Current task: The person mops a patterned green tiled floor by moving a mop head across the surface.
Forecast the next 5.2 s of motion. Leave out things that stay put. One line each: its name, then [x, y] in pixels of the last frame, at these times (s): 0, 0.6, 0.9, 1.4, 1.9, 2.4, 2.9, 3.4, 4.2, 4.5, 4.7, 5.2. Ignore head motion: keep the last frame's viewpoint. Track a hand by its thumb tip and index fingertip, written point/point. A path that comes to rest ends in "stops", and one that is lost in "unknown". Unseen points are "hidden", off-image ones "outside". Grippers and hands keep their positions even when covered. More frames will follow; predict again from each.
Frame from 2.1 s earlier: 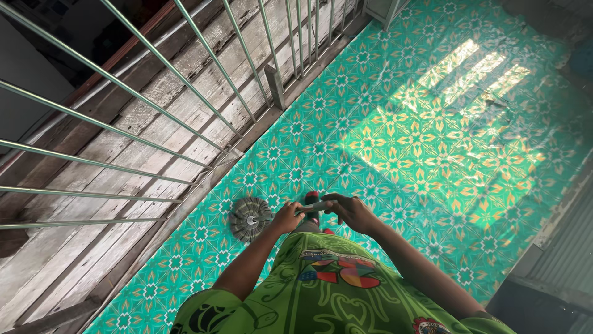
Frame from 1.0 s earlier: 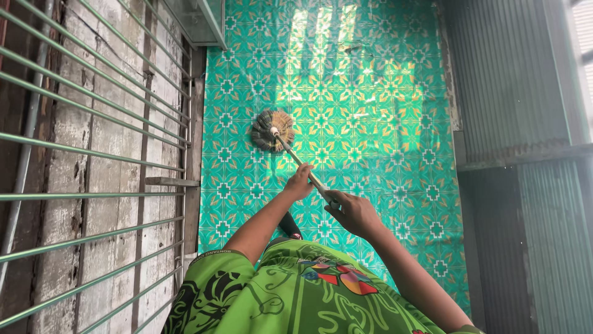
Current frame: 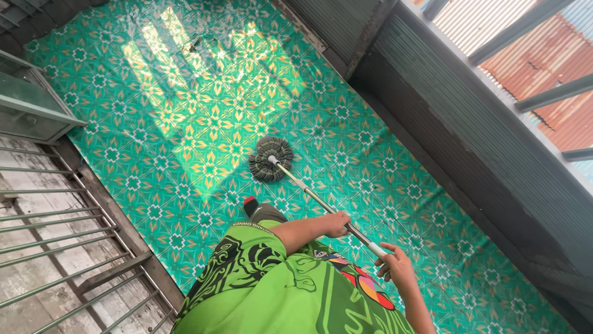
spin mop with round string head and metal handle: [274, 161] [164, 87] [115, 66] [70, 32] [60, 13] [80, 32] [116, 63] [191, 107] [145, 83] [111, 65] [105, 63] [138, 71]
left hand: [352, 235]/[351, 224] [192, 143]/[191, 145] [138, 150]/[142, 151] [104, 109]/[108, 107] [95, 77]/[100, 76] [104, 89]/[108, 89] [137, 122]/[140, 120] [234, 148]/[236, 144] [179, 146]/[181, 143] [135, 132]/[139, 130] [124, 130]/[129, 128] [169, 122]/[171, 120]
right hand: [385, 255]/[383, 245] [259, 145]/[250, 135] [199, 108]/[200, 96] [153, 59]/[151, 55] [149, 33]/[143, 29] [179, 72]/[170, 61] [220, 99]/[209, 90] [300, 161]/[296, 149] [245, 119]/[242, 112] [201, 96]/[197, 91] [185, 93]/[186, 90] [244, 108]/[237, 97]

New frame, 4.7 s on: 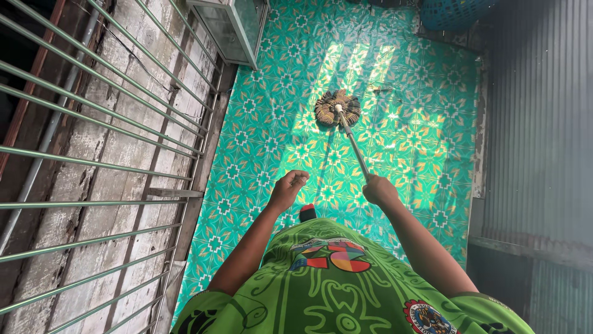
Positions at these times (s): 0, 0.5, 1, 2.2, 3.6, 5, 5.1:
spin mop with round string head and metal handle: [339, 110] [351, 130] [375, 216] [355, 104] [366, 68] [370, 218] [369, 207]
left hand: [304, 179]/[307, 176] [336, 204]/[339, 200] [391, 302]/[394, 297] [302, 189]/[305, 187] [322, 141]/[325, 139] [397, 305]/[400, 302] [387, 293]/[391, 289]
right hand: [367, 186]/[368, 180] [392, 235]/[395, 217] outside [381, 181]/[382, 175] [398, 152]/[398, 145] outside outside/[421, 319]

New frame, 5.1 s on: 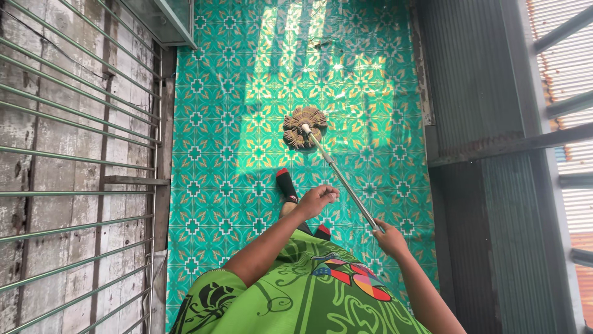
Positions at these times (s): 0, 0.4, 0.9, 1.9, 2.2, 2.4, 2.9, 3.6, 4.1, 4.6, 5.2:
spin mop with round string head and metal handle: [307, 129] [287, 78] [266, 35] outside [262, 11] [268, 35] [298, 77] [309, 95] [281, 42] [266, 12] [202, 41]
left hand: [333, 195]/[337, 193] [299, 146]/[303, 144] [255, 95]/[260, 96] [245, 50]/[249, 52] [234, 94]/[240, 94] [250, 107]/[254, 106] [311, 136]/[314, 137] [326, 151]/[330, 151] [268, 108]/[273, 108] [248, 86]/[252, 88] [252, 63]/[255, 65]
right hand: [373, 231]/[374, 218] [345, 162]/[347, 150] [317, 96]/[323, 107] [308, 34]/[307, 31] [317, 80]/[317, 68] [327, 108]/[327, 95] [365, 167]/[364, 152] [381, 196]/[382, 181] [341, 121]/[338, 110] [326, 85]/[326, 73] [302, 28]/[288, 25]

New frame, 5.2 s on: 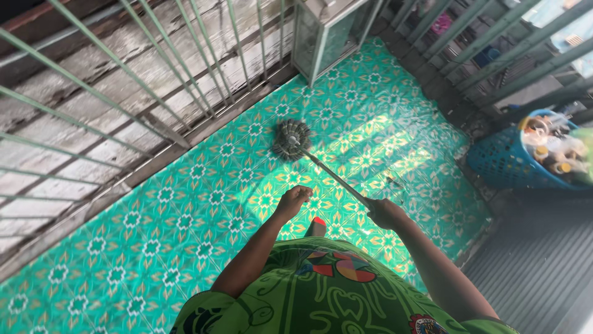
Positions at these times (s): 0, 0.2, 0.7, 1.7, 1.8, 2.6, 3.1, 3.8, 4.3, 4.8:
spin mop with round string head and metal handle: [294, 141] [234, 171] [140, 295] [200, 242] [204, 241] outside outside outside outside [153, 329]
left hand: [308, 192]/[311, 192] [288, 203]/[288, 200] [226, 258]/[212, 243] [322, 217]/[319, 209] [321, 221]/[318, 212] [176, 277]/[169, 268] [134, 326]/[135, 320] [100, 318]/[104, 315] [142, 329]/[141, 326] [234, 291]/[230, 290]
right hand: [368, 215]/[362, 198] [333, 213]/[323, 198] [237, 255]/[225, 247] [338, 209]/[327, 208] [337, 213]/[323, 211] [179, 270]/[158, 272] [145, 230]/[159, 222] [103, 265]/[96, 263] [141, 254]/[132, 255] [240, 227]/[227, 225]

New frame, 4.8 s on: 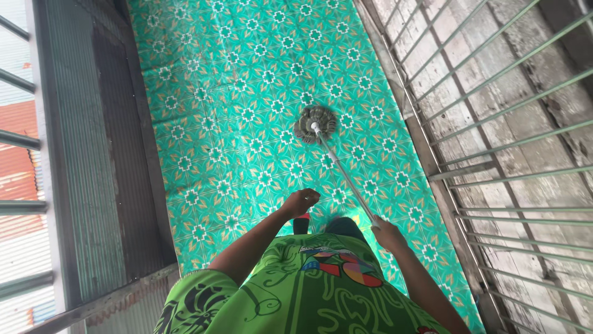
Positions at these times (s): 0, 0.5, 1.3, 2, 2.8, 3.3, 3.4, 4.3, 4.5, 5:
spin mop with round string head and metal handle: [316, 127] [320, 209] [309, 211] [248, 107] outside [209, 3] [210, 10] [222, 117] [227, 147] [228, 128]
left hand: [317, 199]/[318, 196] [370, 314]/[377, 303] [363, 320]/[371, 300] [253, 191]/[250, 180] [200, 86]/[199, 85] [199, 74]/[199, 73] [203, 78]/[205, 77] [261, 211]/[271, 198] [272, 250]/[286, 240] [268, 215]/[284, 204]
right hand: [371, 226]/[374, 213] outside/[391, 317] [378, 327]/[381, 316] [314, 173]/[312, 158] [266, 42]/[264, 38] [268, 62]/[265, 55] [271, 74]/[267, 64] [273, 222]/[280, 202] [281, 254]/[288, 240] [297, 217]/[304, 214]

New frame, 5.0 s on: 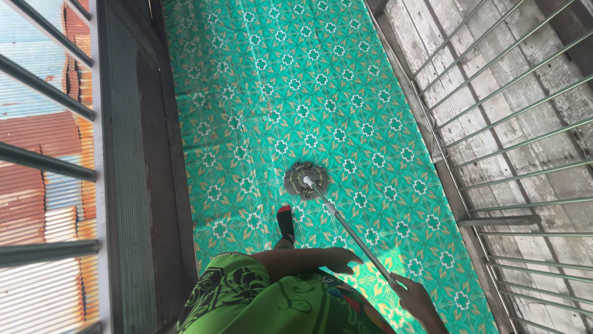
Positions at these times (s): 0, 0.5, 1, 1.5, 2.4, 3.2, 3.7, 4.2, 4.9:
spin mop with round string head and metal handle: [308, 181] [280, 86] [263, 34] outside [287, 37] [350, 132] [362, 142] [333, 71] [307, 3]
left hand: [355, 277]/[368, 264] [314, 168]/[321, 154] [266, 117]/[266, 111] [251, 56]/[250, 55] [279, 98]/[279, 97] [382, 210]/[385, 207] [385, 214]/[385, 211] [339, 139]/[340, 137] [299, 76]/[300, 75]
right hand: [390, 282]/[391, 276] [319, 154]/[321, 147] [306, 89]/[305, 83] [292, 21]/[293, 27] [336, 104]/[337, 100] [414, 237]/[414, 242] [426, 252]/[426, 247] [383, 146]/[384, 143] [349, 61]/[351, 62]

